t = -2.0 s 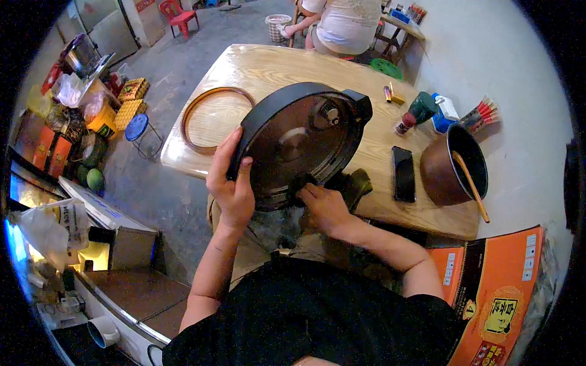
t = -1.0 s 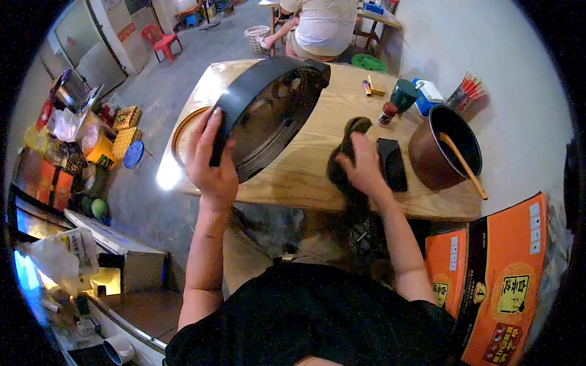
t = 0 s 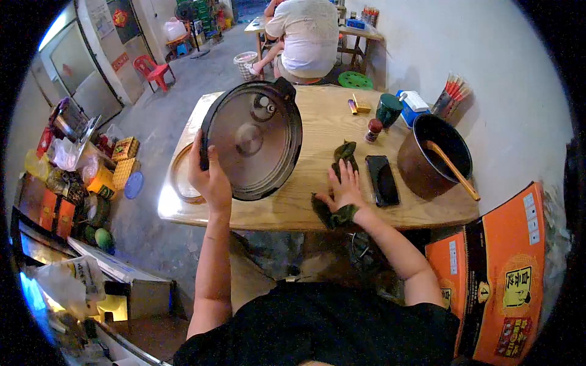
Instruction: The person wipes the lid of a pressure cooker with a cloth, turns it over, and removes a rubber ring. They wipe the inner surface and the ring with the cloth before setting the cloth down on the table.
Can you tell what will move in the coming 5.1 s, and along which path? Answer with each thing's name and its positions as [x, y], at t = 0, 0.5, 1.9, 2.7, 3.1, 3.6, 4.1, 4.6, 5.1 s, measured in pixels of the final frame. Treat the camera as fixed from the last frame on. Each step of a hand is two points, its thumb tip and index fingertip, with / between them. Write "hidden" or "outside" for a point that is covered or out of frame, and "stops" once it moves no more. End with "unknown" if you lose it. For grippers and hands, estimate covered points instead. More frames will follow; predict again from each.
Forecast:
black-rimmed metal pressure cooker lid: [250, 139] [195, 159] [275, 152] [276, 153] [275, 145] [274, 151] stops
dark green cloth: [337, 188] [318, 114] [351, 201] [351, 194] [279, 176] [284, 170] [296, 179] [290, 182] [287, 179]
left hand: [211, 143]/[199, 128] [147, 180]/[136, 169] [235, 155]/[229, 154] [229, 156]/[226, 156] [240, 163]/[230, 159] [238, 170]/[228, 164] [231, 171]/[227, 165] stops
right hand: [326, 181]/[336, 158] [315, 104]/[318, 91] [366, 185]/[367, 168] [363, 159]/[361, 147] [265, 157]/[254, 146] [287, 161]/[277, 150] [271, 192]/[269, 190] [265, 189]/[261, 183] [284, 194]/[272, 185]

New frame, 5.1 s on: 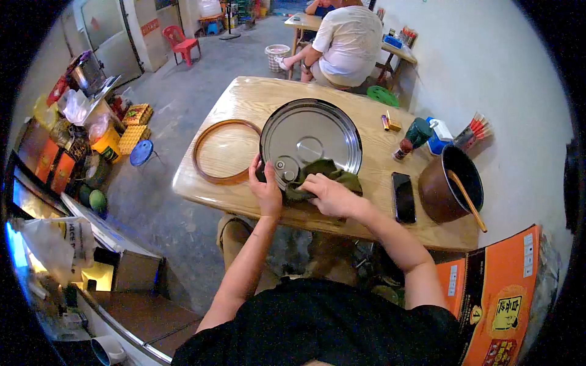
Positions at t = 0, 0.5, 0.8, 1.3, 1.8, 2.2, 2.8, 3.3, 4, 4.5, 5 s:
dark green cloth: [323, 178] [330, 190] [327, 182] [342, 175] [369, 208] [372, 188] [384, 188] [378, 192] [376, 193] stops
left hand: [267, 160]/[259, 153] [264, 162]/[257, 155] [262, 164]/[255, 156] [264, 163]/[257, 156] [269, 160]/[261, 152] [274, 161]/[269, 151] [279, 166]/[263, 150] [287, 168]/[269, 148] [280, 171]/[265, 153] [284, 171]/[267, 150] [286, 174]/[269, 149]
right hand: [317, 193]/[307, 181] [295, 191]/[289, 183] [328, 196]/[323, 189] [346, 186]/[341, 178] [386, 190]/[380, 187] [371, 163]/[379, 150] [356, 173]/[356, 167] [359, 170]/[361, 170] [370, 167]/[373, 158] [360, 179]/[358, 175] [372, 165]/[363, 168]

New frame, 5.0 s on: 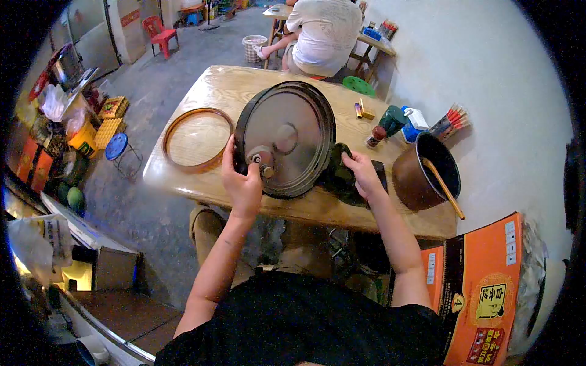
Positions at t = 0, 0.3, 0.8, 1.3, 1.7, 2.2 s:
dark green cloth: [343, 178] [343, 180] [345, 185] [331, 189] stops
left hand: [252, 159]/[235, 135] [246, 160]/[229, 139] [252, 166]/[234, 140] [254, 169]/[240, 141] [249, 171]/[234, 140] [248, 167]/[233, 145]
right hand: [342, 151]/[333, 154] [344, 155]/[336, 160] [314, 184]/[310, 173] [334, 170]/[332, 165] [297, 192]/[295, 178] [329, 146]/[330, 138]

